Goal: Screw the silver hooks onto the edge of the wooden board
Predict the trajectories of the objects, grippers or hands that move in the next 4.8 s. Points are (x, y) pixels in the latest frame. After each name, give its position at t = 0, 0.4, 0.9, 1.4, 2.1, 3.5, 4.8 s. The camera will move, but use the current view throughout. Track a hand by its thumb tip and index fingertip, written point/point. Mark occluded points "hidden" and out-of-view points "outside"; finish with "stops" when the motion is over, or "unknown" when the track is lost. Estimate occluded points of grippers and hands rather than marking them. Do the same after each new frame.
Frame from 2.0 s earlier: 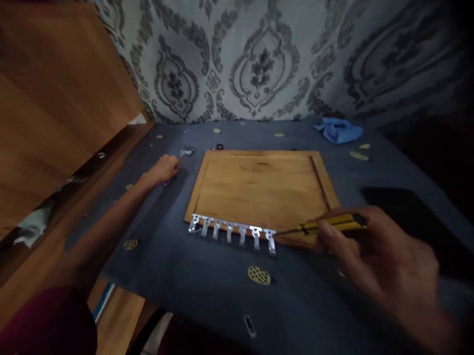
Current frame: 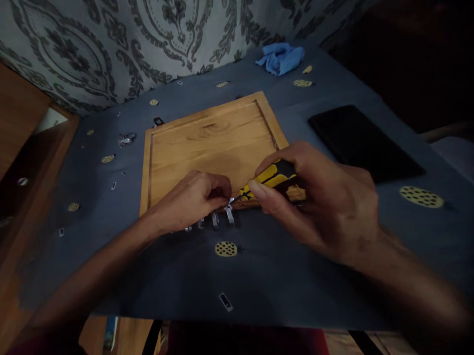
left hand: (221, 200)/(229, 203) (220, 199)/(227, 205) (222, 199)/(229, 203) (220, 200)/(227, 204) (225, 202)/(232, 203) (233, 226)/(223, 188) (234, 226)/(221, 192)
right hand: (247, 185)/(260, 188) (249, 184)/(263, 187) (248, 188)/(261, 190) (249, 187)/(262, 188) (248, 186)/(258, 189) (250, 188)/(248, 188) (248, 194)/(257, 182)

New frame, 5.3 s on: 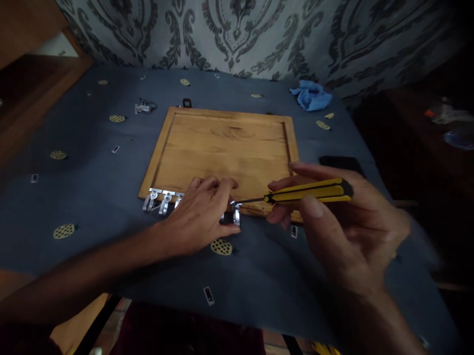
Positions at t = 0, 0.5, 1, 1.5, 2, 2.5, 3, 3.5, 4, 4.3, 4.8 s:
yellow and black screwdriver: (298, 193) (301, 195) (300, 196) (288, 185) (274, 175) (302, 180) (289, 183) (280, 187) (281, 187) (274, 177) (283, 179)
right hand: (294, 196)/(293, 164) (285, 195)/(292, 183) (282, 197)/(286, 191) (269, 183)/(289, 185) (252, 176)/(265, 179) (290, 175)/(304, 181) (271, 178)/(286, 184) (261, 190)/(277, 188) (260, 188)/(274, 186) (265, 183)/(270, 158) (265, 180)/(298, 179)

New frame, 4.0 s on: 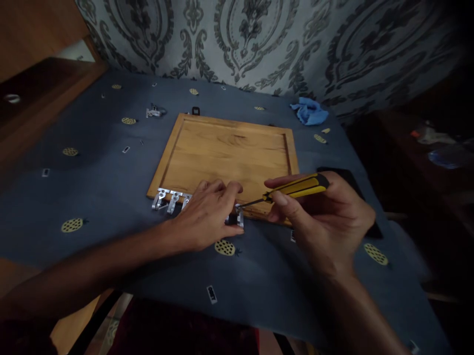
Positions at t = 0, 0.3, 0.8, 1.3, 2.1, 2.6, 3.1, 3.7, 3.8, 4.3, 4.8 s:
yellow and black screwdriver: (287, 190) (281, 181) (288, 183) (280, 174) (285, 179) (283, 180) (270, 172) (279, 175) (280, 176) (284, 180) (282, 182)
right hand: (267, 190)/(280, 189) (272, 186)/(277, 164) (273, 184)/(301, 184) (269, 178)/(273, 164) (275, 182)/(279, 170) (267, 183)/(299, 186) (253, 174)/(272, 173) (255, 180)/(281, 175) (257, 182)/(287, 180) (258, 184)/(290, 185) (264, 186)/(277, 181)

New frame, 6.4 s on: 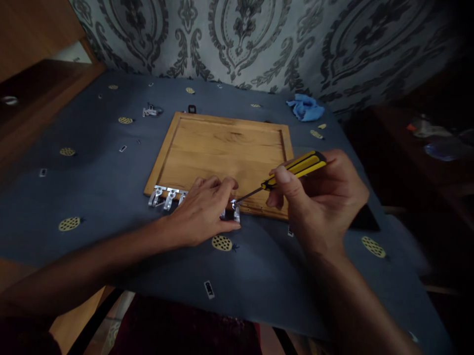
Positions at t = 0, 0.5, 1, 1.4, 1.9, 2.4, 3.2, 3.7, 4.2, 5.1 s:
yellow and black screwdriver: (284, 175) (274, 172) (271, 173) (276, 178) (275, 176) (274, 170) (273, 171) (275, 174) (279, 178) (276, 181)
right hand: (272, 168)/(298, 174) (262, 176)/(266, 163) (265, 173)/(267, 158) (251, 183)/(288, 177) (256, 176)/(276, 176) (264, 166)/(278, 168) (262, 170)/(279, 169) (262, 172)/(275, 169) (262, 173)/(285, 175) (268, 181)/(269, 171)

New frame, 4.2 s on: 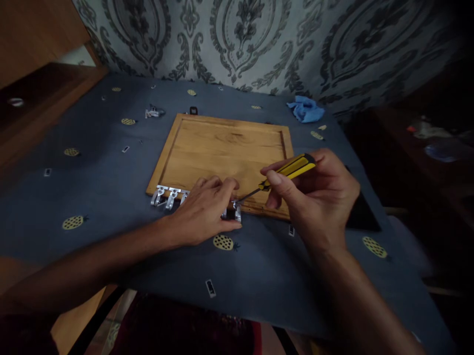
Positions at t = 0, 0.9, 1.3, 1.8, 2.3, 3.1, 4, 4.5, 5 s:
right hand: (263, 172)/(286, 174) (269, 180)/(270, 170) (263, 180)/(277, 181) (276, 175)/(296, 184) (270, 177)/(289, 181) (260, 185)/(265, 185) (265, 186)/(273, 181) (259, 188)/(265, 184) (262, 181)/(263, 179)

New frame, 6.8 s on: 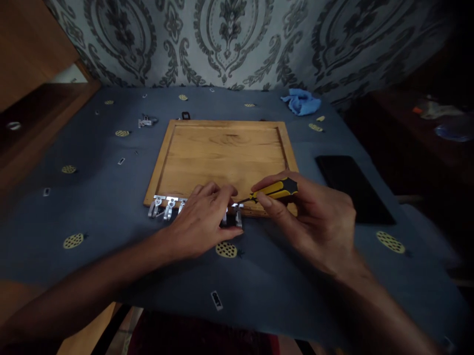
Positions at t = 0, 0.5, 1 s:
yellow and black screwdriver: (268, 192) (287, 187) (279, 188)
right hand: (255, 195)/(254, 194) (269, 187)/(269, 187) (262, 191)/(264, 191)

